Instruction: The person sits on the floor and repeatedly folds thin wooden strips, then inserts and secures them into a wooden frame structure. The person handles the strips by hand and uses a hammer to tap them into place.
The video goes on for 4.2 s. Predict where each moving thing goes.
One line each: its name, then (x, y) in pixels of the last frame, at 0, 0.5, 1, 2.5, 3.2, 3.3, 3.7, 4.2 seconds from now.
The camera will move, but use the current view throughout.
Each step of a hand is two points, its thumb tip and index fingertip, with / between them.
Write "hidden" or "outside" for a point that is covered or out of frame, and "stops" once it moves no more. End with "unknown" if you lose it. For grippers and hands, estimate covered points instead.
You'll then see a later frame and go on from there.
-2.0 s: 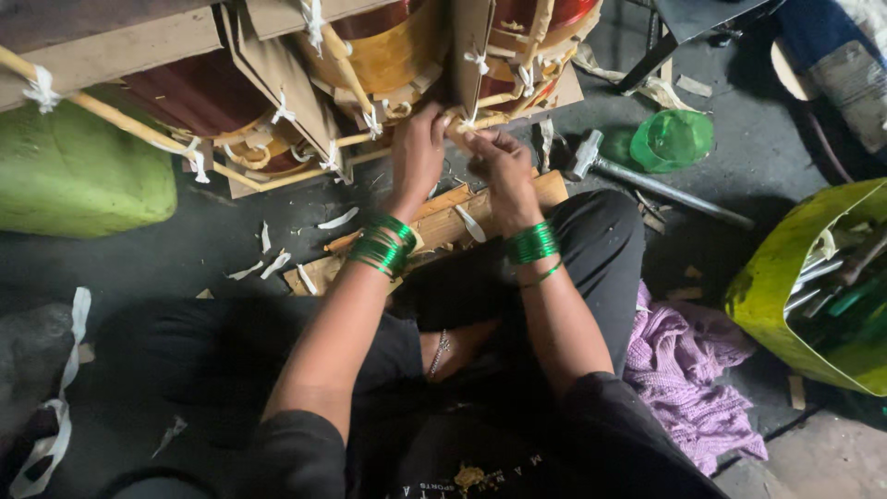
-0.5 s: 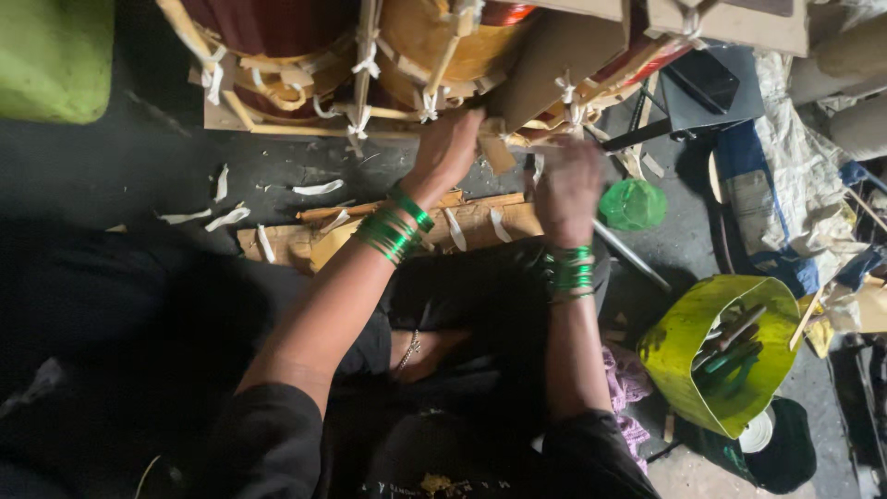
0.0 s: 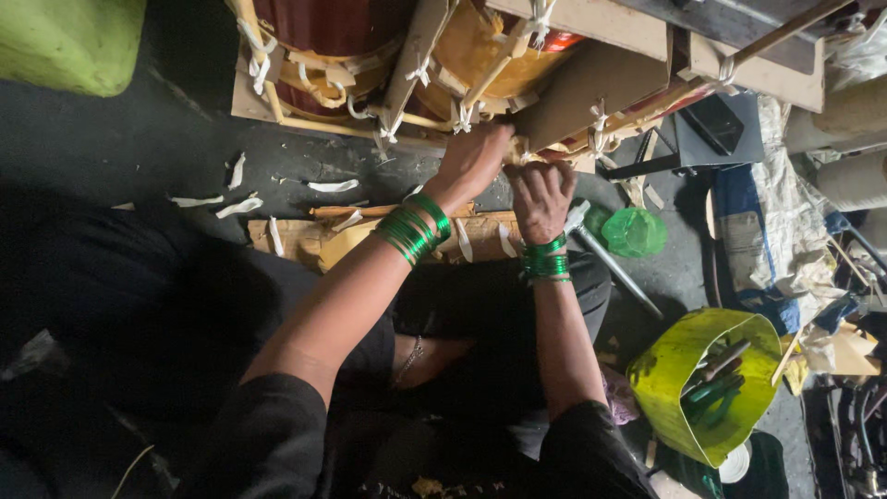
left hand: (506, 140)/(509, 135) (508, 135)/(507, 134) (520, 133)/(515, 126) (483, 134)/(479, 137) (481, 156)/(486, 133) (480, 152)/(489, 124) (484, 138)/(496, 124) (507, 122)/(500, 120)
right hand: (515, 174)/(515, 166) (526, 176)/(523, 162) (538, 139)/(540, 130) (502, 180)/(517, 152) (502, 160)/(504, 147) (501, 159)/(505, 146) (509, 161)/(510, 141) (492, 182)/(507, 150)

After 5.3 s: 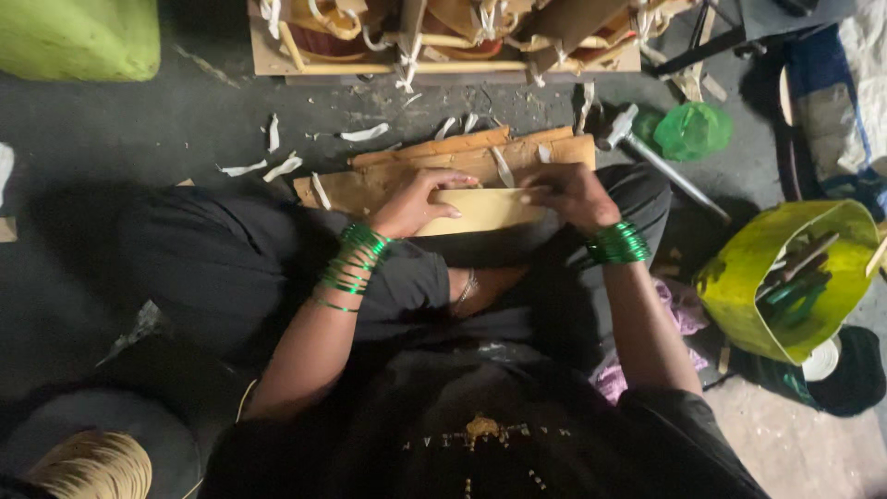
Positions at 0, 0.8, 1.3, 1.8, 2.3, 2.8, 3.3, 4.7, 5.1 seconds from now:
long pale yellow wooden strip: (485, 211) (567, 230) (599, 259) (592, 264) (636, 267) (514, 158) (500, 176) (398, 197) (405, 183)
left hand: (460, 219)/(476, 184) (484, 211)/(482, 199) (507, 209)/(519, 213) (514, 218)/(525, 228) (613, 245)/(617, 248) (454, 192)/(459, 167) (457, 160)/(474, 175) (398, 136)/(410, 116) (398, 117)/(397, 106)
right hand: (524, 203)/(524, 186) (637, 247)/(642, 244) (664, 300)/(662, 293) (654, 311)/(647, 301) (660, 285)/(655, 285) (729, 138)/(730, 131) (670, 110)/(736, 51) (462, 143)/(416, 110) (420, 120)/(412, 110)

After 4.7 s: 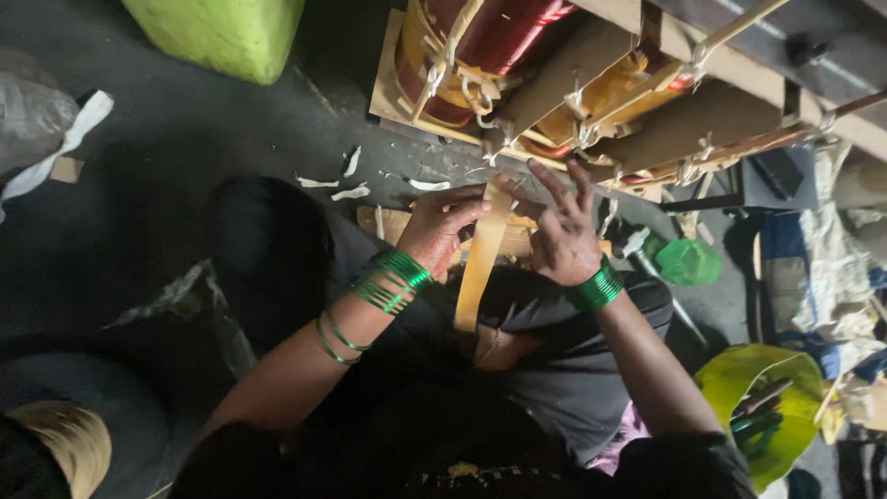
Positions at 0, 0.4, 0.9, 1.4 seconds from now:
long pale yellow wooden strip: (481, 255) (471, 246) (470, 236) (445, 222)
left hand: (486, 206)/(497, 193) (475, 189)/(476, 180) (472, 141)/(479, 127) (453, 132)/(452, 130)
right hand: (536, 226)/(514, 191) (499, 198)/(492, 187) (485, 181)/(475, 180) (465, 168)/(458, 166)

